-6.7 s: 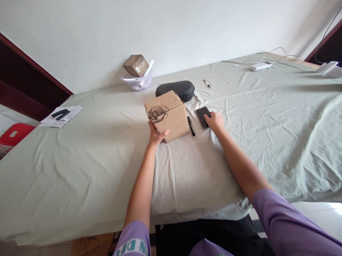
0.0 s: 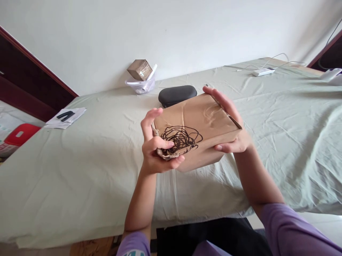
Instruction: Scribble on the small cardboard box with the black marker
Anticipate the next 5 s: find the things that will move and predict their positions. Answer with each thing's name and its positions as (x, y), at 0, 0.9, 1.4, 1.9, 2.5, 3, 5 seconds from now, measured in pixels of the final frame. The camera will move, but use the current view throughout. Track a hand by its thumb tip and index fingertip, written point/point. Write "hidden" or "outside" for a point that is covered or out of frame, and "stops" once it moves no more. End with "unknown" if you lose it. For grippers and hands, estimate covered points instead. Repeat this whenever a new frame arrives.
cardboard box with black scribble: (194, 131) (194, 133) (195, 136) (187, 125) (168, 127) (178, 123) hidden
black marker: hidden hidden hidden hidden (193, 127) (198, 121) (212, 124)
left hand: (182, 156)/(171, 143) (180, 159)/(170, 142) (190, 173)/(174, 151) (189, 165)/(169, 132) (165, 135)/(144, 115) (176, 143)/(163, 124) unknown

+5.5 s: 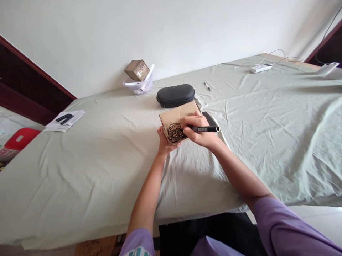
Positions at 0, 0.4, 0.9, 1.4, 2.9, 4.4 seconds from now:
black marker: (203, 129) (217, 111) (190, 132) (193, 125) (186, 132) hidden
right hand: (185, 128)/(188, 133) (204, 102)/(204, 99) (192, 129)/(185, 128) (194, 127)/(193, 125) (194, 133)/(189, 134) (182, 127)/(188, 133)

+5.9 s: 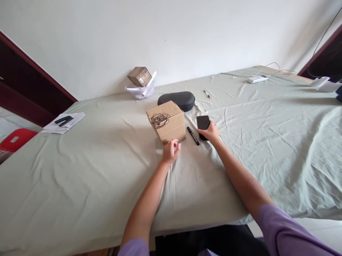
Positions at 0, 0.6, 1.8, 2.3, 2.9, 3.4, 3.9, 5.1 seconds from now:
cardboard box with black scribble: (167, 122) (167, 122) hidden hidden (170, 123) (171, 124) (173, 126) (178, 130)
black marker: (193, 136) (193, 136) (193, 136) (193, 136) (193, 136) (193, 136) (193, 136) (204, 135)
black smartphone: (204, 127) (207, 116) (171, 151) (175, 155) (200, 119) (213, 127) (212, 128) (213, 130)
right hand: (198, 130)/(205, 124) (215, 108)/(199, 108) (176, 162)/(163, 151) (180, 171)/(165, 158) (209, 114)/(193, 118) (214, 124)/(214, 128) (206, 129)/(208, 128) (203, 136)/(201, 134)

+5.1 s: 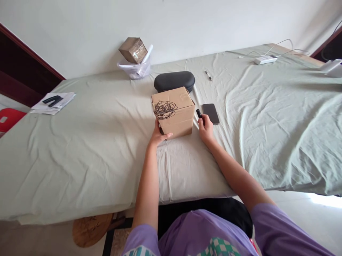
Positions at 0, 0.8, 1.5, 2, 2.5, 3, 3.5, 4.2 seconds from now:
cardboard box with black scribble: (174, 112) (174, 113) (174, 113) (175, 113) (175, 115) (175, 115) (175, 114) (164, 116)
black marker: (200, 117) (200, 120) (198, 121) (198, 123) (197, 124) (197, 124) (197, 120) (207, 133)
left hand: (173, 134)/(161, 115) (173, 135)/(162, 116) (174, 136)/(161, 116) (173, 136)/(157, 114) (162, 114)/(149, 96) (165, 115)/(152, 94) (163, 113)/(151, 94) (137, 118)/(132, 97)
right hand: (199, 119)/(197, 117) (198, 120)/(196, 120) (196, 122)/(196, 119) (196, 125)/(200, 118) (194, 126)/(198, 119) (194, 126)/(198, 120) (196, 126)/(199, 118) (181, 142)/(187, 112)

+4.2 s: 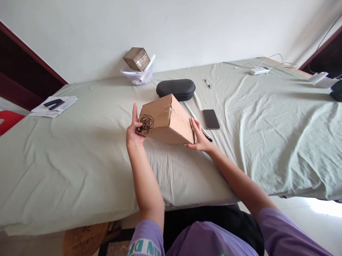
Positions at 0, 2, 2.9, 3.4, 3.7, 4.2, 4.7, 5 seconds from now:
cardboard box with black scribble: (167, 121) hidden hidden (171, 97) (203, 97) (182, 95) (199, 113) (197, 116)

